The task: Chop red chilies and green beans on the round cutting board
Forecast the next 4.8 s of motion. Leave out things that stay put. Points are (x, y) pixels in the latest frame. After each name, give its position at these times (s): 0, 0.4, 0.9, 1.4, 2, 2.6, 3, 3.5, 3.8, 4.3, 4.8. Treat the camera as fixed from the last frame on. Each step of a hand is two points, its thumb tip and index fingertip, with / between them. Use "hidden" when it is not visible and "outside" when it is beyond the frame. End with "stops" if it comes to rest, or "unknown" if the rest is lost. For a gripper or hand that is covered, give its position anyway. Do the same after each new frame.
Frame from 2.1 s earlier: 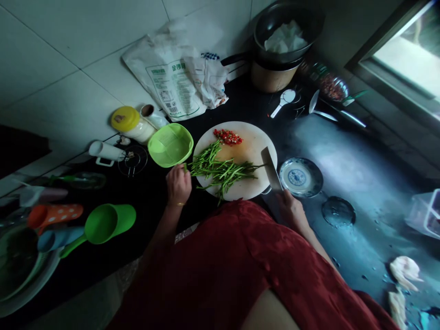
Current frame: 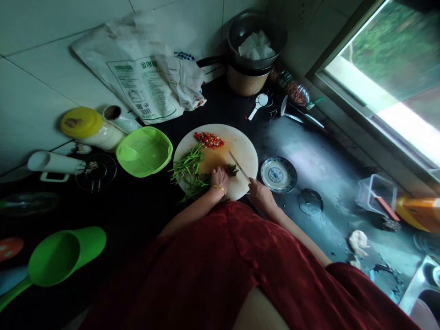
steel cleaver: (239, 167) (234, 170) (236, 167) (236, 164) (232, 164) (233, 166) (227, 164) (232, 164) (232, 165) (234, 165) (228, 162)
right hand: (251, 185)/(248, 179) (247, 191)/(242, 186) (246, 187)/(244, 184) (246, 181)/(245, 181) (243, 183)/(239, 178) (245, 188)/(242, 183) (239, 181)/(237, 177) (245, 185)/(242, 182) (244, 184)/(240, 179) (246, 183)/(244, 180) (241, 179)/(238, 173)

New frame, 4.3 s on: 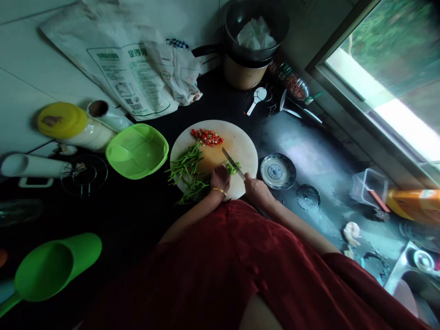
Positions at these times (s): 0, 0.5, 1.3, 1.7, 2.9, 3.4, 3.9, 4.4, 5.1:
steel cleaver: (234, 164) (228, 160) (230, 160) (227, 162) (229, 163) (226, 160) (223, 162) (222, 164) (230, 168)
left hand: (229, 175)/(224, 166) (228, 174)/(224, 171) (228, 174)/(223, 169) (227, 173)/(223, 171) (226, 178)/(222, 171) (226, 178)/(221, 173) (227, 178)/(222, 174) (226, 178)/(221, 175) (227, 181)/(218, 173)
right hand: (247, 183)/(244, 179) (242, 179)/(238, 172) (242, 179)/(239, 174) (241, 183)/(237, 177) (242, 181)/(239, 177) (239, 179)/(236, 175) (237, 177)/(234, 173) (236, 180)/(233, 175) (243, 185)/(241, 182)

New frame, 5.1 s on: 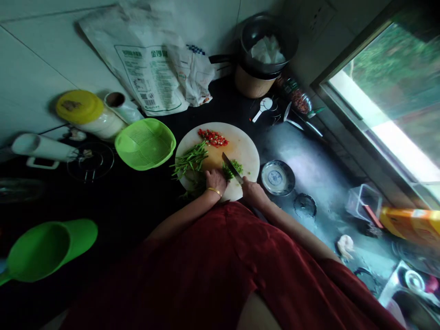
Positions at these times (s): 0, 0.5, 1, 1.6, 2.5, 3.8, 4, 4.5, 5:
steel cleaver: (232, 169) (227, 161) (223, 166) (226, 168) (231, 171) (228, 162) (230, 170) stops
right hand: (244, 186)/(242, 183) (239, 179)/(237, 176) (238, 183)/(234, 177) (240, 186)/(237, 182) (243, 187)/(242, 184) (238, 179)/(238, 177) (241, 187)/(241, 185) (238, 185)/(236, 181) (239, 187)/(239, 185)

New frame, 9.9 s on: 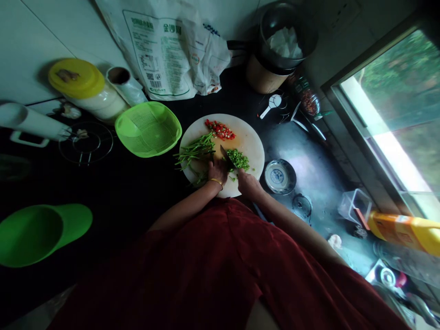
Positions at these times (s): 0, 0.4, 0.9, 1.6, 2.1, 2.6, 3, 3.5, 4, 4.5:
left hand: (227, 171)/(223, 164) (228, 171)/(225, 166) (227, 174)/(223, 167) (226, 175)/(223, 165) (224, 174)/(224, 169) (225, 178)/(220, 166) (223, 175)/(220, 169) (225, 171)/(223, 165) (227, 171)/(225, 169) (214, 149)/(203, 136)
right hand: (241, 180)/(238, 175) (240, 173)/(239, 170) (242, 183)/(241, 180) (242, 180)/(241, 177) (236, 176)/(234, 171) (241, 183)/(240, 180) (235, 177)/(235, 174) (242, 179)/(242, 176) (235, 175)/(234, 170) (235, 173)/(235, 170)

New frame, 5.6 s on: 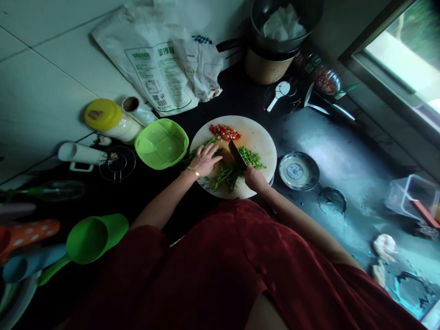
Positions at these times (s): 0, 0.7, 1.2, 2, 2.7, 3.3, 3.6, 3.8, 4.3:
steel cleaver: (238, 156) (238, 156) (238, 155) (238, 158) (239, 168) (236, 165) (231, 161) (235, 159) (234, 166)
loose pile of green beans: (210, 159) (209, 165) (210, 166) (199, 157) stops
left hand: (212, 165)/(220, 159) (218, 174)/(222, 172) (214, 177)/(216, 174) (232, 176)/(230, 164) (232, 176)/(231, 170) (232, 176)/(232, 169) (233, 176)/(231, 172) (235, 178)/(230, 166) (234, 180)/(228, 173)
right hand: (246, 173)/(246, 171) (246, 172)/(246, 170) (247, 172)/(246, 170) (248, 175)/(247, 172) (252, 187)/(249, 182) (250, 183)/(249, 179) (245, 179)/(242, 174) (247, 176)/(246, 173) (248, 183)/(246, 179)

